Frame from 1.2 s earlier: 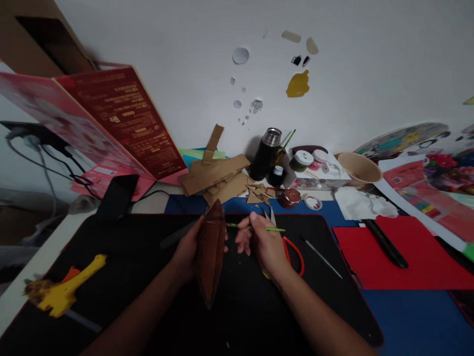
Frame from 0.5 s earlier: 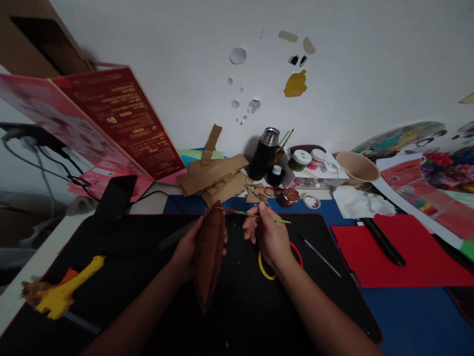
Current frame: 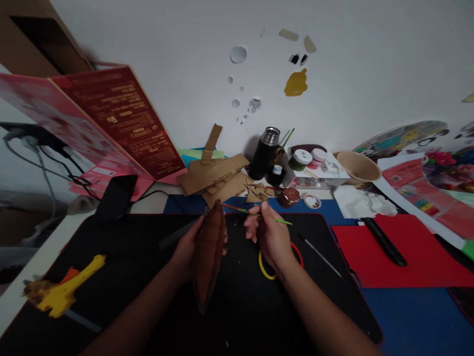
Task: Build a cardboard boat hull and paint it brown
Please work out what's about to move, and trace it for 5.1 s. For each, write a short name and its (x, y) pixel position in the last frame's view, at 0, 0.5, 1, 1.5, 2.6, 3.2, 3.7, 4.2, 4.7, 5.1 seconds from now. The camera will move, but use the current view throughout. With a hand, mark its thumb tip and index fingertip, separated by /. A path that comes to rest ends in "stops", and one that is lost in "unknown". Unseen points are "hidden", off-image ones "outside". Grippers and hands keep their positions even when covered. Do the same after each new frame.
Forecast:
thin green paintbrush: (257, 215) (242, 235) (246, 227) (245, 233) (244, 228) (246, 228) (235, 251) (239, 237) (239, 261) (236, 255)
left hand: (207, 218)/(225, 225) (206, 217)/(225, 220) (206, 217)/(225, 219) (206, 216)/(224, 222) (205, 217)/(222, 226) (205, 216)/(223, 224) (202, 214)/(219, 215) (203, 215)/(222, 220) (201, 214)/(221, 217) (200, 212)/(221, 215)
right hand: (263, 202)/(251, 211) (244, 218)/(235, 236) (251, 212)/(241, 227) (249, 217)/(240, 234) (248, 212)/(239, 229) (250, 211)/(241, 229) (238, 232)/(232, 254) (244, 219)/(236, 237) (239, 240)/(236, 263) (239, 236)/(233, 258)

